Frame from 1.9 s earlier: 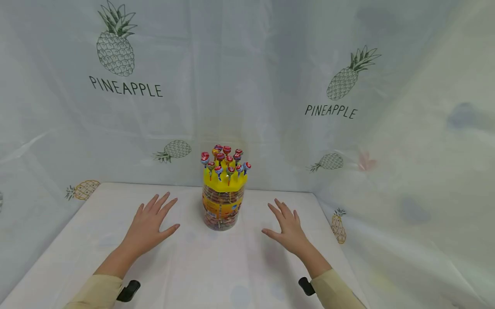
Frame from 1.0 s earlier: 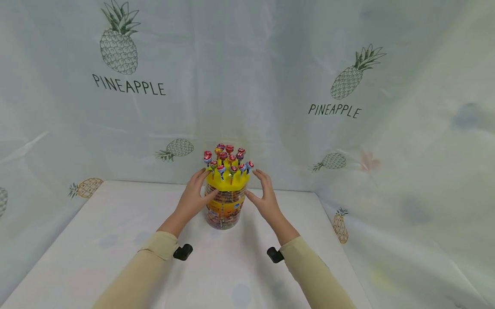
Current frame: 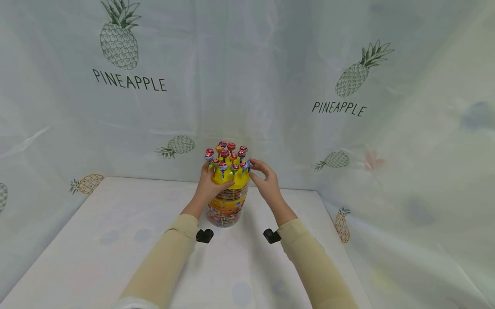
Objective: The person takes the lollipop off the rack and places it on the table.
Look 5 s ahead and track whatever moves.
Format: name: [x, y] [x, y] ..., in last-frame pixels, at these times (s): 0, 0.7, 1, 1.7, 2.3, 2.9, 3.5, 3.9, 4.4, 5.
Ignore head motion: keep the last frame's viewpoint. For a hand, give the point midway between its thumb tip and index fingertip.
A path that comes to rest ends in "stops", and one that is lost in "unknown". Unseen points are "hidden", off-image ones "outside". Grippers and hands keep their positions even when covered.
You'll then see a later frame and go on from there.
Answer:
blue lollipop with yellow stick: [250, 164] [253, 161] [260, 162] [256, 191] [254, 210] [253, 219] stops
right hand: [251, 167] [254, 162] [260, 163] [257, 193] [256, 213] [254, 222] [252, 223] [251, 223] [255, 212] [257, 179]

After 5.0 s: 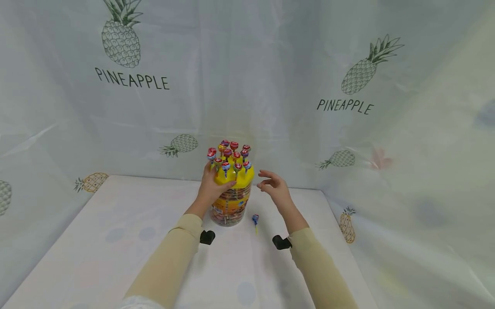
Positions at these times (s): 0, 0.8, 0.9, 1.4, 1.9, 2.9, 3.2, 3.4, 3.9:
green lollipop with green stick: [247, 148] [247, 148] [246, 148] [248, 148] [258, 148] [265, 187] [261, 199] [262, 205] [263, 216]
right hand: [260, 179] [250, 151] [248, 150] [247, 148] [260, 147] [266, 188] [262, 202] [263, 208] [263, 220]

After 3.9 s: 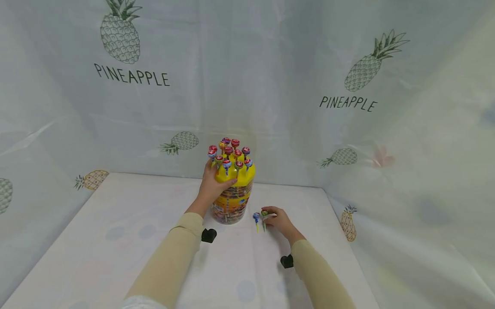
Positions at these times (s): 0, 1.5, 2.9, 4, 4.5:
purple lollipop: [246, 151] [246, 151] [246, 151] [247, 149] [259, 153]
right hand: [264, 218] [263, 208] [252, 154] [250, 150] [263, 153]

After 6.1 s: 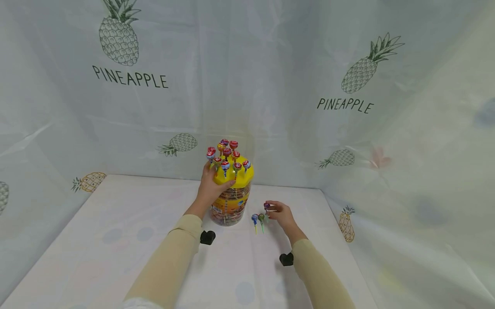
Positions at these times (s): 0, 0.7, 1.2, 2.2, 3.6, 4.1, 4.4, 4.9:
purple lollipop: [267, 207] [268, 216] stops
blue and pink lollipop with yellow stick: [247, 165] [247, 165] [247, 165] [247, 165] [248, 170] [258, 169] [266, 180] [274, 194]
right hand: [268, 210] [269, 220] [267, 221] [267, 220] [249, 170] [260, 168] [268, 180] [276, 192]

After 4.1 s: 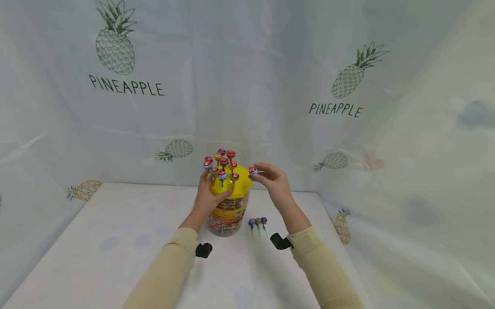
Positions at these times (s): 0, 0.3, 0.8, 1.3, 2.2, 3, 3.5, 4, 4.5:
blue and pink lollipop with yellow stick: [253, 173] [261, 183] [270, 196] [272, 207] [272, 218] stops
right hand: [255, 171] [263, 183] [271, 194] [273, 205] [273, 219] [272, 221] [273, 218] [269, 197] [253, 181]

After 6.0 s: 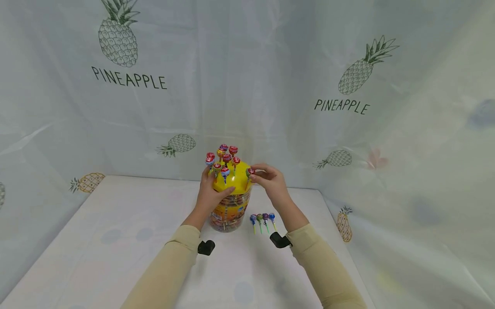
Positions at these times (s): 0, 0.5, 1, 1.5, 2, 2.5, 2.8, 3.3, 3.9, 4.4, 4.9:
green lollipop with red stick: [251, 173] [266, 188] [274, 202] [278, 209] [279, 213] [279, 215] [279, 215] [279, 217] [279, 217] [279, 217] hidden
right hand: [251, 172] [268, 187] [277, 201] [281, 209] [281, 216] [280, 218] [279, 218] [280, 210] [267, 186] [250, 174] [238, 170]

